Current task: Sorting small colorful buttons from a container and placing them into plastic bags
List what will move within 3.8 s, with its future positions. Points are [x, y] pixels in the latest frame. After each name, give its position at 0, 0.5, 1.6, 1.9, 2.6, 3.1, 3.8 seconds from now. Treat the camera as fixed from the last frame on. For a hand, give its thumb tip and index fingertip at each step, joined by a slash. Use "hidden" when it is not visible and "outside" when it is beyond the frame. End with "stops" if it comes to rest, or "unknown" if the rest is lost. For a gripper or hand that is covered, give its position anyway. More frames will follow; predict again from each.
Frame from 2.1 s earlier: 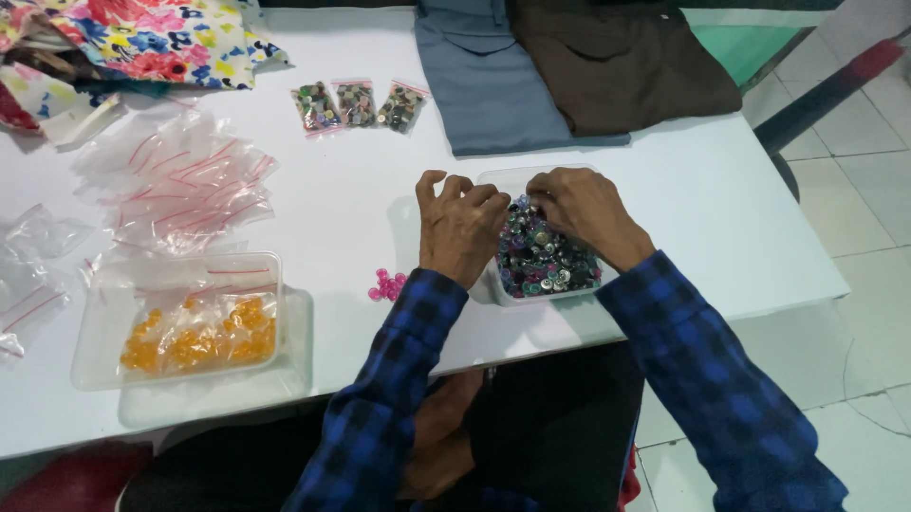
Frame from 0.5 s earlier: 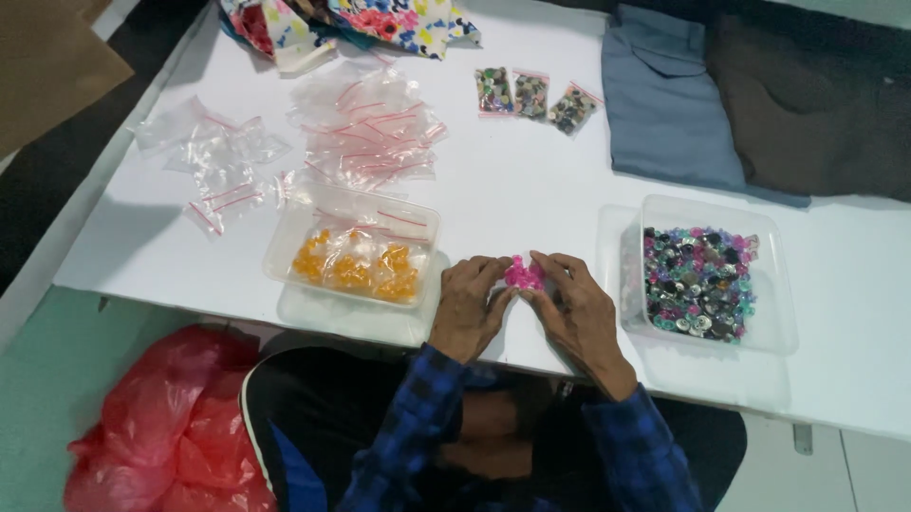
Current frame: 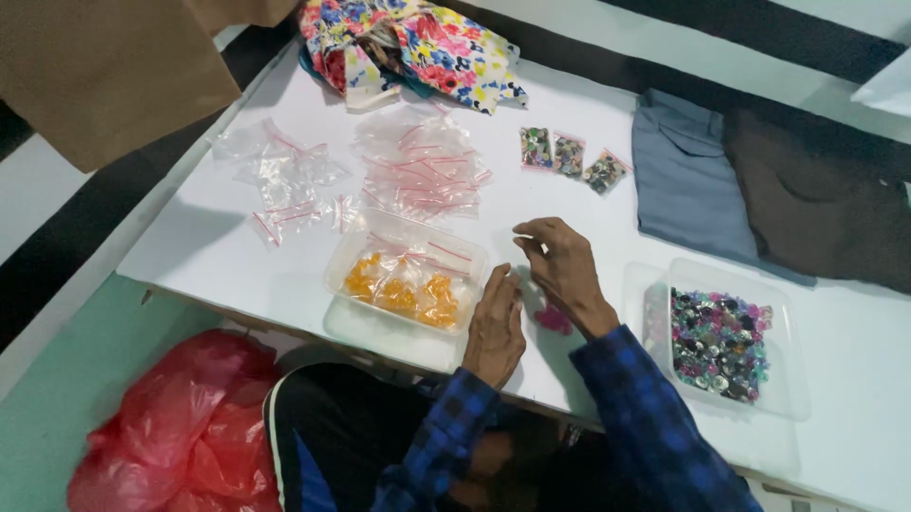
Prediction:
small clear zip bag: hidden hidden [595, 292] [613, 289] [625, 300] [629, 307] [619, 338]
left hand: [516, 304]/[521, 274] [516, 304]/[515, 276] [596, 306]/[580, 297] [601, 312]/[537, 274] [585, 312]/[605, 282] [585, 314]/[609, 285] [602, 342]/[603, 332]
right hand: [517, 238]/[515, 230] [477, 206]/[473, 205] [645, 299]/[629, 291] [638, 317]/[640, 316] [628, 322]/[643, 314] [669, 327]/[631, 315] [641, 352]/[616, 339]

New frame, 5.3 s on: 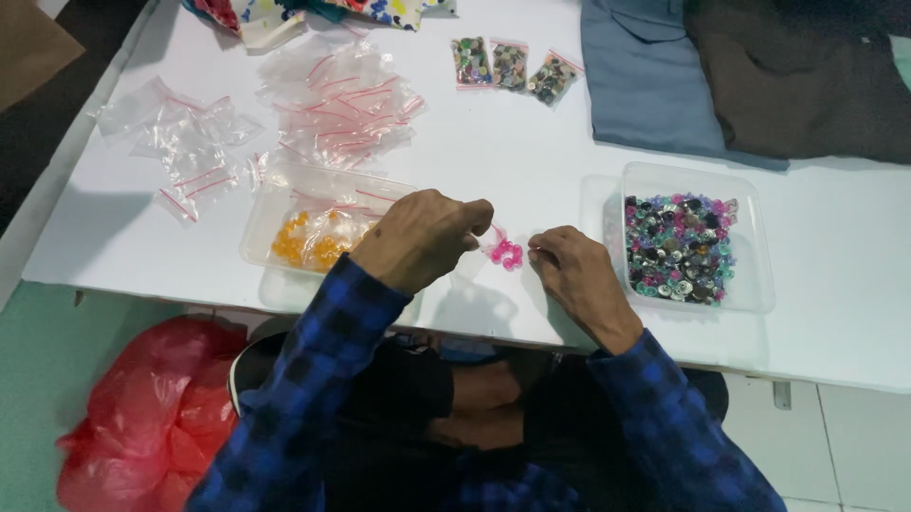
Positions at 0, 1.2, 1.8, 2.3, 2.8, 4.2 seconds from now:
small clear zip bag: [484, 245] [472, 243] [470, 241] [463, 246] [462, 240] [456, 238]
bunch of pink buttons: [507, 255] [497, 248] [490, 251] [476, 249] [489, 251] [463, 232]
left hand: [466, 243]/[472, 231] [463, 235]/[468, 217] [464, 234]/[464, 225] [465, 236]/[462, 222] [457, 231]/[456, 216] [448, 230]/[445, 214]
right hand: [534, 252]/[528, 245] [517, 260]/[513, 249] [505, 228]/[509, 213] [479, 231]/[477, 216] [502, 251]/[498, 235] [514, 261]/[486, 243]

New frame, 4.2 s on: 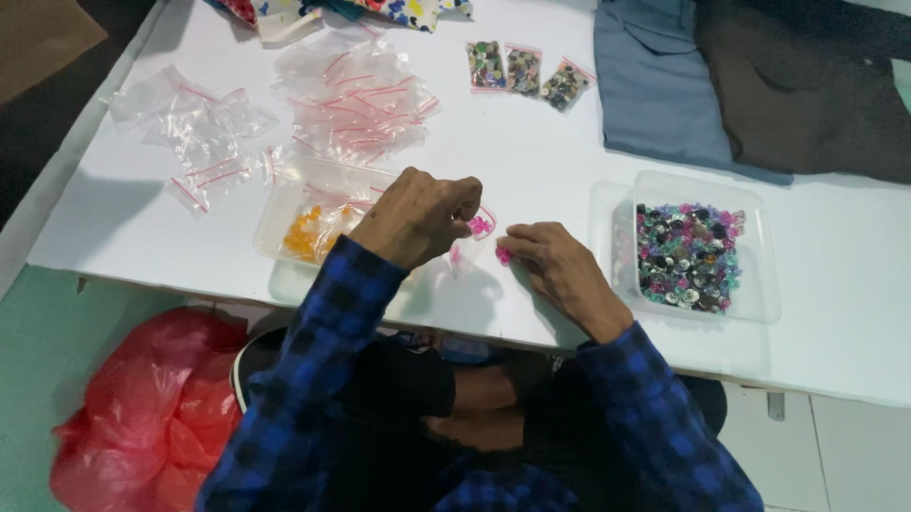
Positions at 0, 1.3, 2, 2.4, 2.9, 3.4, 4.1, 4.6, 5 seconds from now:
small clear zip bag: [471, 238] [477, 236] [491, 235] [495, 226] [515, 214] [515, 224] [521, 211] [516, 205] [515, 207]
bunch of pink buttons: [481, 232] [482, 228] [493, 226] [491, 238] [506, 233] [515, 244] [516, 235] [507, 226] [509, 226]
left hand: [464, 230]/[462, 213] [469, 229]/[466, 213] [480, 229]/[475, 214] [491, 218]/[482, 215] [528, 203]/[516, 176] [528, 190]/[518, 176] [521, 220]/[497, 186] [515, 220]/[480, 159] [512, 220]/[479, 156]
right hand: [527, 263]/[500, 244] [502, 262]/[496, 251] [507, 225]/[511, 191] [492, 243]/[506, 178] [533, 210]/[545, 169] [533, 199]/[523, 199] [543, 193]/[536, 188] [519, 209]/[541, 178] [525, 208]/[539, 185]

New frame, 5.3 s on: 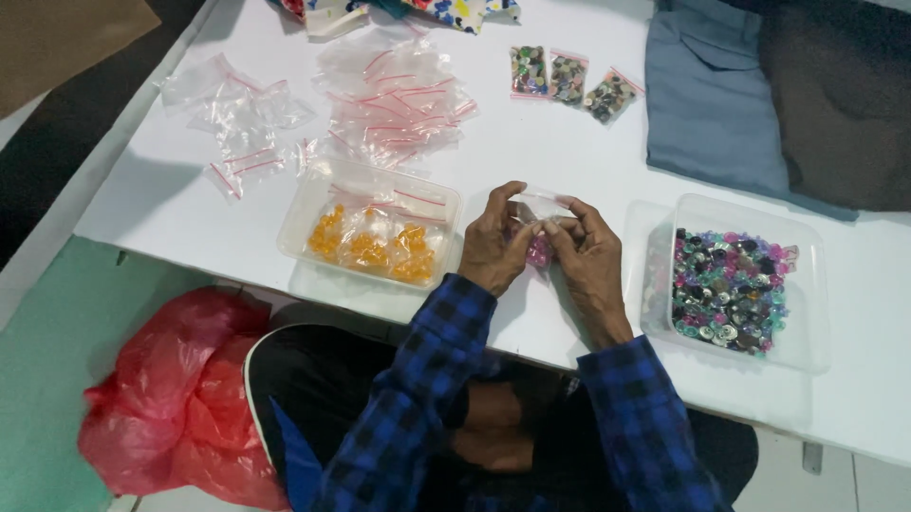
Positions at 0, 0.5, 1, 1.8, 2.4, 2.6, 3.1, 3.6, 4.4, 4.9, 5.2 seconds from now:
small clear zip bag: [539, 226] [544, 222] [448, 215] [426, 214] [424, 214] [427, 215] [437, 228] stops
bunch of pink buttons: [538, 249] [558, 230] [448, 218] [428, 221] [424, 222] [427, 222] [439, 233] stops
left hand: [538, 225]/[522, 183] [538, 229]/[528, 216] [392, 270]/[341, 243] [414, 274]/[410, 259] [397, 262]/[391, 258] [397, 264]/[391, 255] [498, 275]/[513, 259] [708, 267]/[731, 253] [689, 255]/[724, 243] [683, 262]/[699, 253] [673, 261]/[691, 252]
right hand: [548, 224]/[560, 194] [548, 242]/[556, 216] [447, 208]/[432, 190] [415, 261]/[423, 249] [417, 265]/[419, 254] [419, 268]/[419, 254] [541, 265]/[538, 248] [724, 246]/[706, 233] [750, 282]/[730, 265] [717, 278]/[719, 275] [725, 269]/[714, 261]

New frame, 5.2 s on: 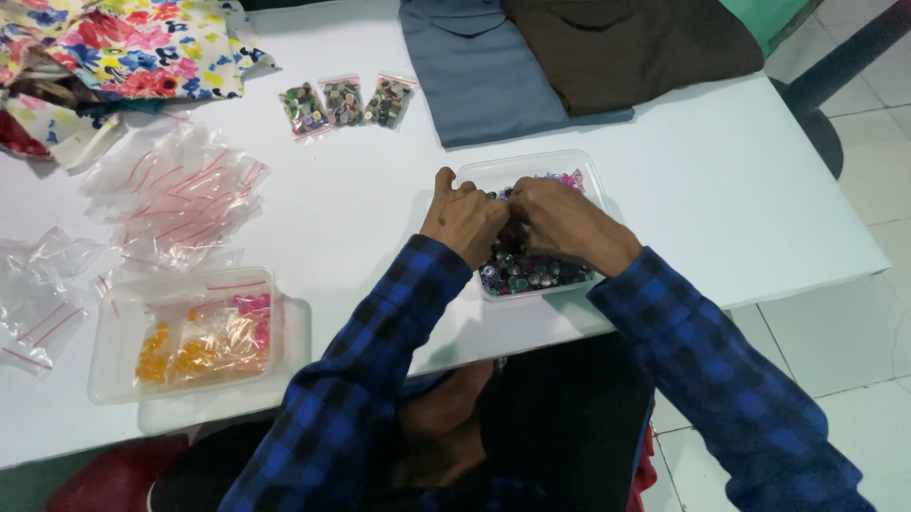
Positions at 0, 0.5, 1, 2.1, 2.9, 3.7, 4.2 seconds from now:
bunch of pink buttons: hidden hidden hidden hidden [556, 198] [560, 193] [577, 187]
left hand: [482, 234]/[494, 218] [543, 272]/[533, 255] [517, 251]/[520, 255] [534, 218]/[544, 208] [551, 195]/[551, 184] [566, 201]/[562, 186] [537, 192]/[542, 184]
right hand: [518, 224]/[510, 220] [550, 205]/[549, 193] [559, 210]/[547, 199] [574, 192]/[568, 177] [562, 199]/[565, 184] [576, 192]/[574, 175] [574, 194]/[579, 177]

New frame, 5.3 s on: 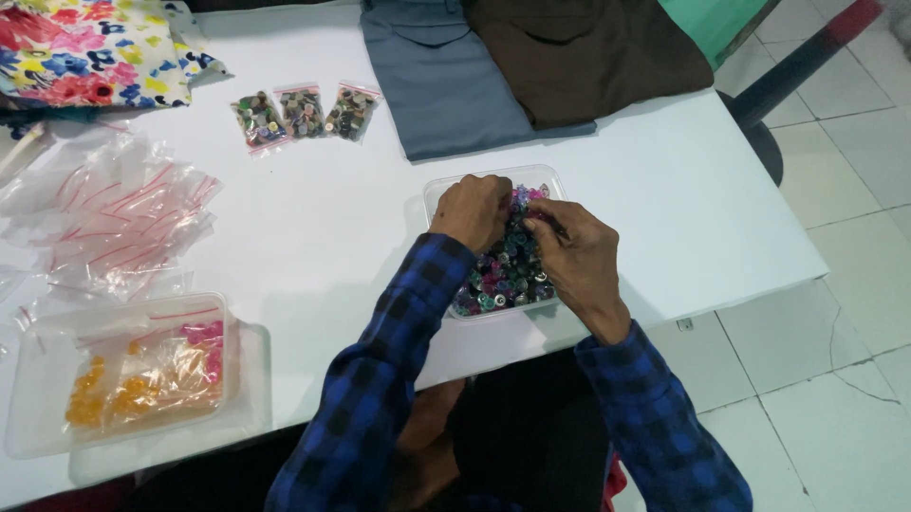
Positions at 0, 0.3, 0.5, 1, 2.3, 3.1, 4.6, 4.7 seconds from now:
bunch of pink buttons: [532, 210] [512, 208] [527, 215] [461, 244] [321, 292] [325, 303] [332, 309] [332, 309]
left hand: [494, 211]/[505, 200] [510, 213]/[513, 203] [523, 223]/[525, 212] [472, 253]/[464, 235] [320, 300]/[315, 286] [295, 306]/[314, 294] [317, 319]/[319, 299] [320, 321]/[321, 300]
right hand: [530, 218]/[531, 204] [531, 222]/[532, 208] [533, 223]/[531, 210] [479, 250]/[473, 235] [320, 305]/[311, 279] [345, 297]/[311, 278] [353, 314]/[323, 281] [348, 319]/[323, 284]

